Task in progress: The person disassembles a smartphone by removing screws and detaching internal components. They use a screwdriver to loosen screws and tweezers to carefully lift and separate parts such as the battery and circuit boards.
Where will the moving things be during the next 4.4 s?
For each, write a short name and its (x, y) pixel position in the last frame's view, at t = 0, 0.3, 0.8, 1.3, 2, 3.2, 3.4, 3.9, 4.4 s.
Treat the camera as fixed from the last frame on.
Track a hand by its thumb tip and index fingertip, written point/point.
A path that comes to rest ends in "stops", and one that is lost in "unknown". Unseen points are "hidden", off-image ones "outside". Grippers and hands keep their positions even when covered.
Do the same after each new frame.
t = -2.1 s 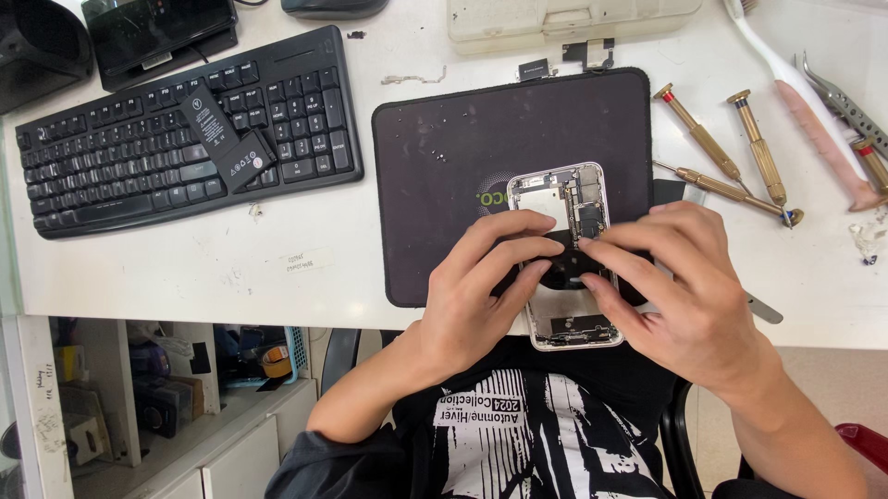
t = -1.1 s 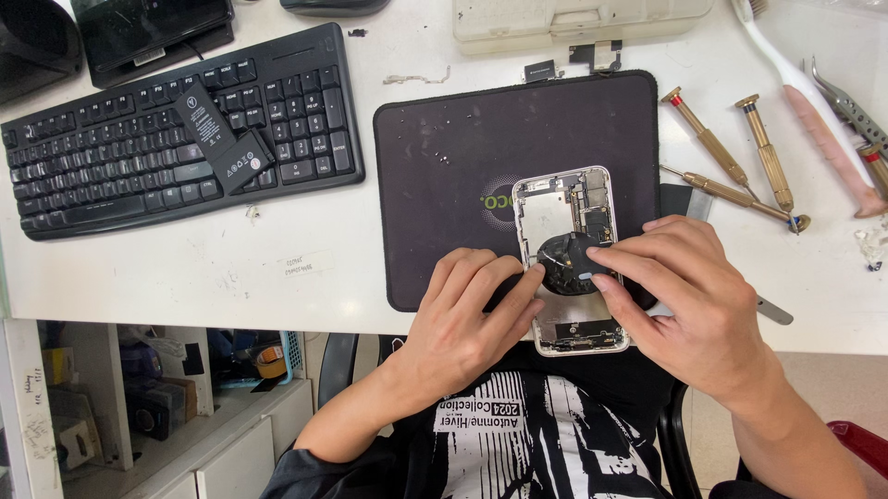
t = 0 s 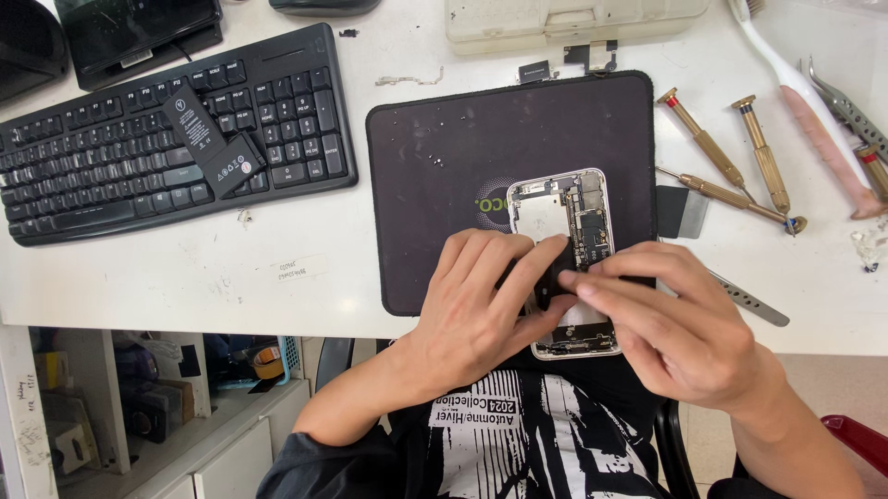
opened smartphone chassis: (565, 263) (570, 263) (572, 260) (568, 264) (562, 232) stops
round black wireless charging coil: (558, 276) (561, 270) (579, 270) (579, 277) (563, 239) (558, 235) stops
brass screwdriver with red band: (706, 141) (706, 141) (706, 141) (706, 141) (706, 141) (814, 241) (720, 220) (682, 232) (661, 243)
left hand: (563, 306)/(557, 237) (544, 303)/(519, 248) (582, 316)/(611, 279) (593, 338)/(610, 283) (562, 336)/(579, 271) (560, 334)/(570, 276) (561, 330)/(579, 281) (566, 331)/(579, 260) (568, 332)/(575, 263)
right hand: (605, 303)/(586, 278) (648, 262)/(643, 243) (734, 277)/(745, 244) (770, 238)/(779, 205) (759, 195)/(769, 178) (841, 232)/(866, 198) (689, 224)/(782, 131) (651, 232)/(744, 167) (637, 239)/(699, 203)

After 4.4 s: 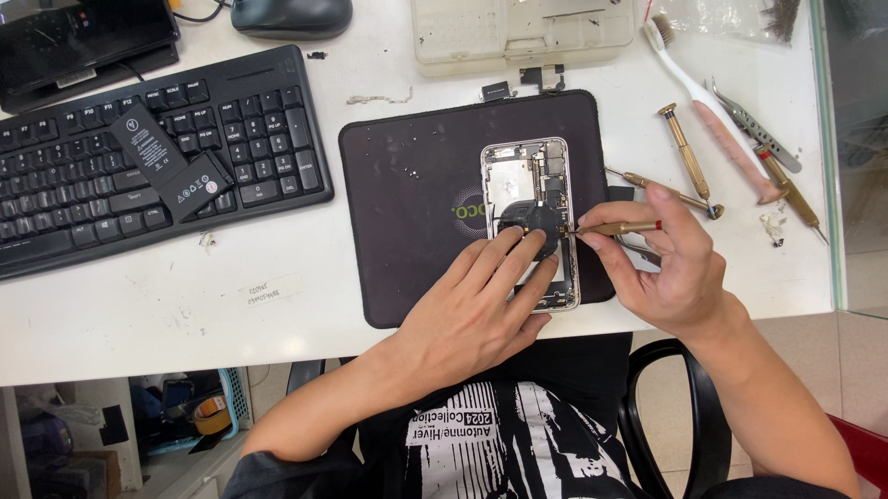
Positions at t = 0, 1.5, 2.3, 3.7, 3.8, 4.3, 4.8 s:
brass screwdriver with red band: (620, 227) hidden (641, 225) (590, 226) (591, 225) (604, 219) (650, 206)
left hand: (544, 320)/(546, 255) (544, 317)/(549, 256) (544, 322)/(548, 260) (557, 286)/(555, 231) (557, 286)/(555, 231) (555, 288)/(554, 231) (557, 276)/(549, 231)
right hand: (594, 232)/(653, 186) (601, 258)/(571, 222) (620, 242)/(638, 149) (574, 236)/(610, 204) (582, 229)/(604, 197) (591, 233)/(632, 186) (623, 218)/(711, 138)

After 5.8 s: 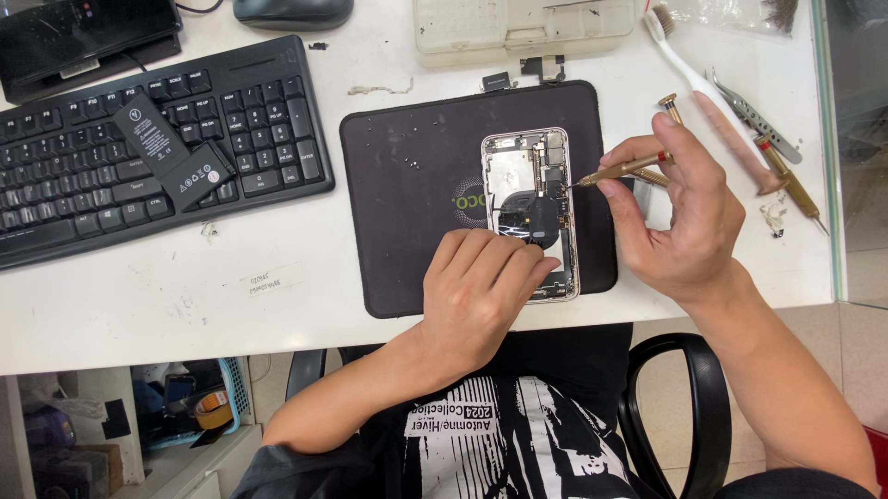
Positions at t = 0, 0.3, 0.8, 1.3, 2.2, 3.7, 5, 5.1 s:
brass screwdriver with red band: (620, 169) (619, 170) (600, 180) (593, 181) (581, 183) (660, 150) hidden hidden
brass screwdriver with black band: (673, 112) (673, 112) (673, 112) (673, 112) (673, 112) (673, 112) (609, 160) (610, 160)
right hand: (603, 177)/(658, 116) (601, 177)/(655, 119) (583, 185)/(619, 149) (586, 201)/(595, 188) (580, 200)/(582, 180) (677, 144)/(690, 120) (596, 169)/(628, 106) (595, 173)/(625, 109)

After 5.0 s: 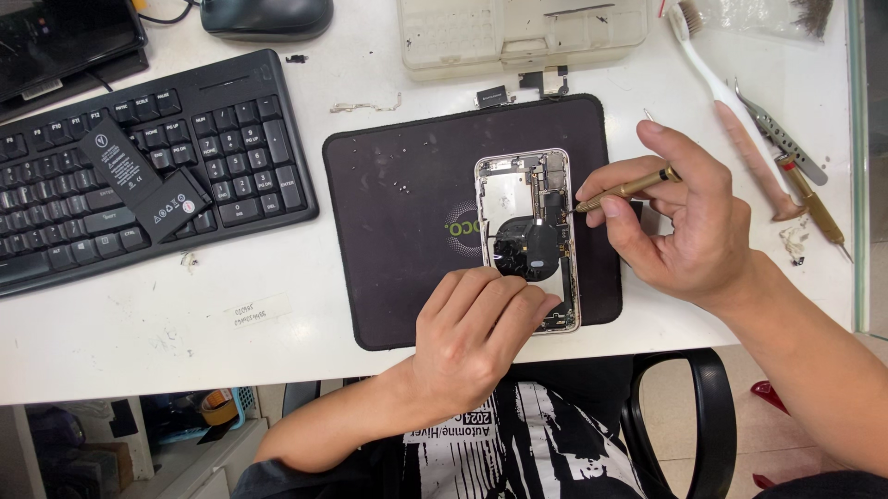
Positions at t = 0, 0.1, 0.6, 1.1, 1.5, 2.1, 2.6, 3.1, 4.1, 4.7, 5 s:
brass screwdriver with red band: hidden hidden (680, 166) (680, 166) (680, 166) (680, 166) (680, 166) (688, 167) (648, 131) (636, 146) (586, 199)
brass screwdriver with black band: (623, 190) (624, 191) (613, 205) (601, 222) (642, 226) (621, 260) (708, 143) (673, 102) stops
left hand: (554, 302)/(537, 292) (555, 302)/(538, 292) (549, 303)/(535, 291) (549, 303)/(532, 294) (549, 305)/(533, 293) (549, 307)/(533, 288) (534, 309)/(535, 293) (534, 311)/(532, 291) (539, 307)/(537, 287) stops
right hand: (608, 195)/(647, 131) (607, 199)/(644, 135) (593, 245)/(610, 223) (587, 231)/(559, 164) (628, 247)/(640, 146) (612, 264)/(650, 166) (691, 153)/(712, 85) (694, 178)/(716, 163) (615, 149)/(690, 38) (608, 159)/(670, 56) (571, 205)/(611, 183)

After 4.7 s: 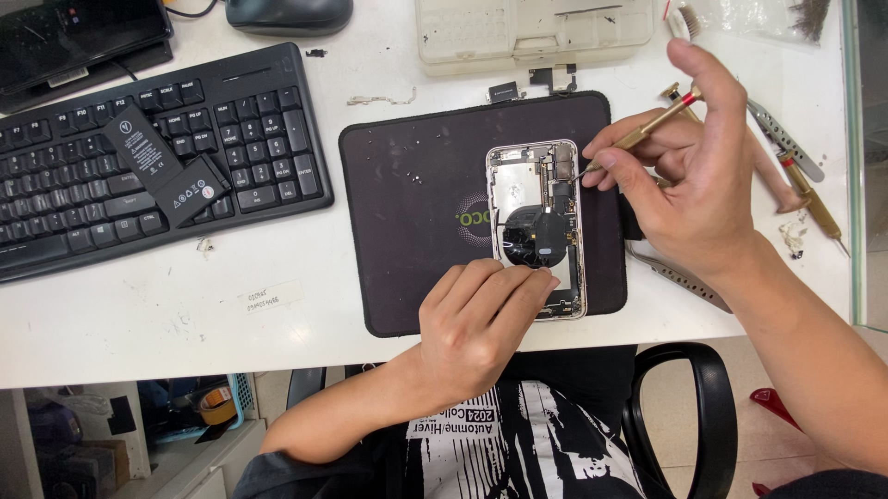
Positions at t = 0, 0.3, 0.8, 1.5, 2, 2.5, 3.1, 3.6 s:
brass screwdriver with red band: (640, 133) (592, 184) (607, 181) (632, 176) (644, 161) (638, 158) (626, 166) (600, 184)
right hand: (612, 151)/(671, 50) (576, 195)/(615, 171) (590, 188)/(583, 144) (619, 190)/(631, 83) (634, 158)/(688, 90) (633, 153)/(681, 83) (606, 161)/(638, 105) (599, 181)/(591, 134)

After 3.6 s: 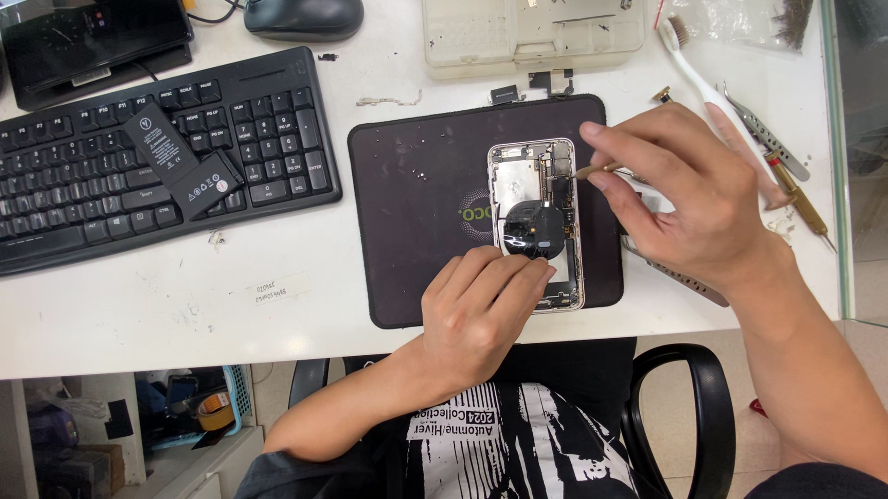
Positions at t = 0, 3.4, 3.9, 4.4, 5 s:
round black wireless charging coil: (534, 230) (534, 230) (534, 230) (536, 236) (533, 254)
brass screwdriver with red band: (597, 169) (676, 174) (685, 188) (640, 176) (575, 221)
right hand: (595, 172)/(588, 126) (651, 182)/(719, 107) (690, 176)/(739, 79) (632, 190)/(629, 125) (577, 233)/(574, 214)

